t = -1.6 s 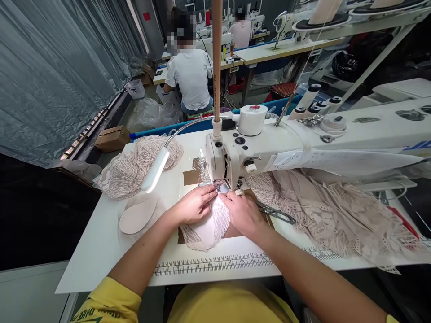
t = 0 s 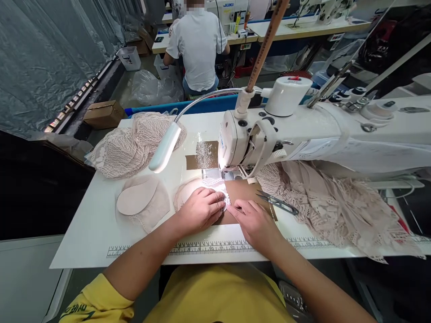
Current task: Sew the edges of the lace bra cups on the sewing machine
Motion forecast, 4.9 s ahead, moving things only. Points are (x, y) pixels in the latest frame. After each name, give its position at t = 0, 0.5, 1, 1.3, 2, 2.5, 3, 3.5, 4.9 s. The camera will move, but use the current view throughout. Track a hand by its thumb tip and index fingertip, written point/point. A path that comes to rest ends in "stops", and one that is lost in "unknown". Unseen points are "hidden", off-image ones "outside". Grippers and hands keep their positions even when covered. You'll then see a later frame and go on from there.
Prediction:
pale pink lace bra cup: (199, 192) (199, 191) (199, 191) (199, 192) (199, 178) (200, 173) (193, 177) stops
left hand: (223, 211)/(228, 207) (224, 210)/(229, 204) (222, 206)/(227, 198) (216, 202)/(223, 192) (210, 185)/(222, 174) (209, 182)/(220, 176) (224, 177)/(222, 173) (219, 170)/(215, 175) (201, 164)/(205, 169)
right hand: (242, 215)/(227, 209) (245, 216)/(228, 209) (246, 210)/(229, 204) (245, 209)/(230, 203) (239, 194)/(227, 189) (237, 192)/(224, 186) (235, 193)/(223, 185) stops

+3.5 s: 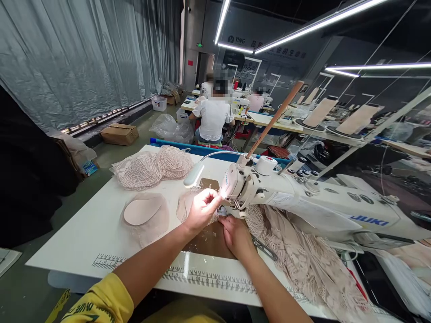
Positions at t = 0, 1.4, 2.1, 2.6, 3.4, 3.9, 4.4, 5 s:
thin pale sewing thread: (221, 198) (219, 199) (214, 208) (218, 206) (215, 223) (219, 226) (228, 218) (228, 223)
left hand: (224, 198)/(219, 202) (208, 193)/(210, 197) (204, 192)/(196, 202) (206, 191)/(199, 202) (220, 202)/(225, 205) unknown
right hand: (227, 227)/(218, 221) (226, 225)/(218, 220) (227, 225)/(217, 220) (226, 225)/(217, 218) (210, 235)/(215, 246) (220, 237)/(217, 239) (236, 223)/(232, 220) (234, 223)/(226, 221)

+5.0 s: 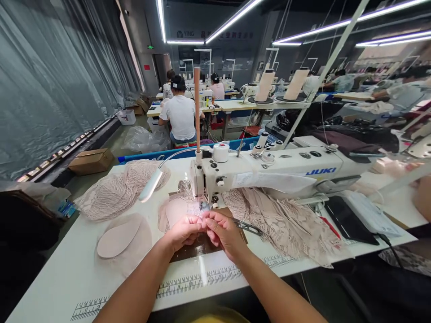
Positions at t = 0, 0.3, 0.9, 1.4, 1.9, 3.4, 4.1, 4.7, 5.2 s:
thin pale sewing thread: (203, 220) (207, 220) (204, 217) (201, 217) (202, 208) stops
left hand: (208, 224)/(201, 232) (210, 224)/(200, 231) (200, 209)/(203, 207) (196, 207)/(198, 206) (199, 211)/(201, 209) (194, 213)/(197, 209) (192, 215)/(195, 216) (198, 212)/(203, 214) (196, 212)/(200, 216)
right hand: (207, 219)/(202, 218) (211, 219)/(210, 228) (205, 220)/(207, 230) (205, 219)/(206, 223) (205, 207)/(212, 211) (203, 196)/(201, 196) (202, 203)/(207, 206) (204, 198)/(202, 197) unknown

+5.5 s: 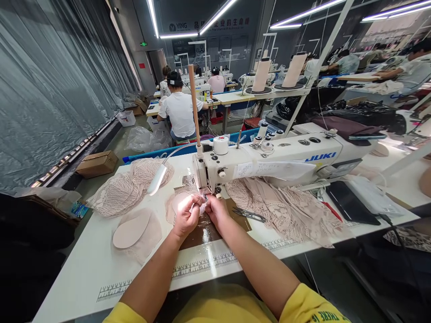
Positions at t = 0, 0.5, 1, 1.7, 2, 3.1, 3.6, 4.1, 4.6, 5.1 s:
dark metal thread snips: (250, 215) (250, 215) (250, 215) (250, 215) (250, 215) (237, 206) (236, 219) (229, 225) (246, 221) (237, 229)
thin pale sewing thread: (203, 199) (202, 199) (202, 198) (219, 226) (217, 224) (210, 221) (219, 220) (217, 221) (219, 223) (217, 228)
left hand: (197, 204)/(201, 208) (194, 205)/(198, 210) (192, 202)/(197, 199) (215, 223)/(215, 227) (212, 219)/(213, 221) (212, 226)/(208, 233) (218, 221)/(217, 225) (220, 226)/(219, 231) (219, 226)/(218, 232) (217, 231)/(216, 238)

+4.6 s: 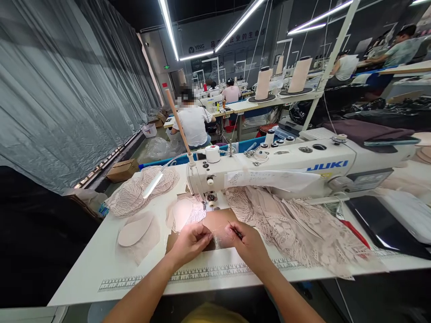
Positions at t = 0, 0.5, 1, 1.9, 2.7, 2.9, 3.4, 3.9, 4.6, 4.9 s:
dark metal thread snips: (236, 232) (225, 239) (223, 247) (237, 235) (234, 225) (229, 227) stops
thin pale sewing thread: (211, 231) (208, 237) hidden hidden hidden hidden hidden (191, 224) stops
left hand: (210, 235)/(209, 241) (207, 240)/(206, 246) (206, 252)/(204, 259) (203, 241)/(206, 246) (206, 241)/(205, 250) (206, 241)/(207, 248) (203, 241)/(205, 246) (201, 243)/(202, 249) stops
right hand: (227, 229)/(225, 234) (217, 237)/(225, 249) (214, 244)/(222, 255) (231, 231)/(233, 241) (235, 227)/(231, 218) (234, 219)/(231, 211) (208, 198)/(206, 190) (199, 196)/(202, 197) (198, 194)/(202, 198) (200, 198)/(202, 200)

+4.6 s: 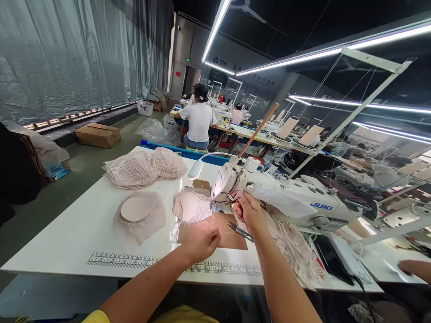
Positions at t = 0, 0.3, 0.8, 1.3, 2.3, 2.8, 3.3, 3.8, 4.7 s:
thin pale sewing thread: (213, 220) (214, 220) (214, 220) (214, 220) (237, 197) (235, 198) (235, 200) (230, 205) (222, 218)
left hand: (214, 238)/(215, 245) (215, 238)/(216, 245) (217, 239)/(217, 247) (217, 240)/(217, 248) (240, 199)/(243, 200) (233, 199)/(239, 190) (234, 200)/(239, 202) (225, 205)/(225, 210) (211, 225)/(209, 232)
right hand: (239, 193)/(234, 197) (237, 197)/(233, 199) (235, 203)/(234, 201) (239, 197)/(237, 198) (242, 194)/(234, 189) (241, 195)/(234, 193) (243, 194)/(239, 200) (243, 200)/(239, 203) (247, 209)/(240, 206)

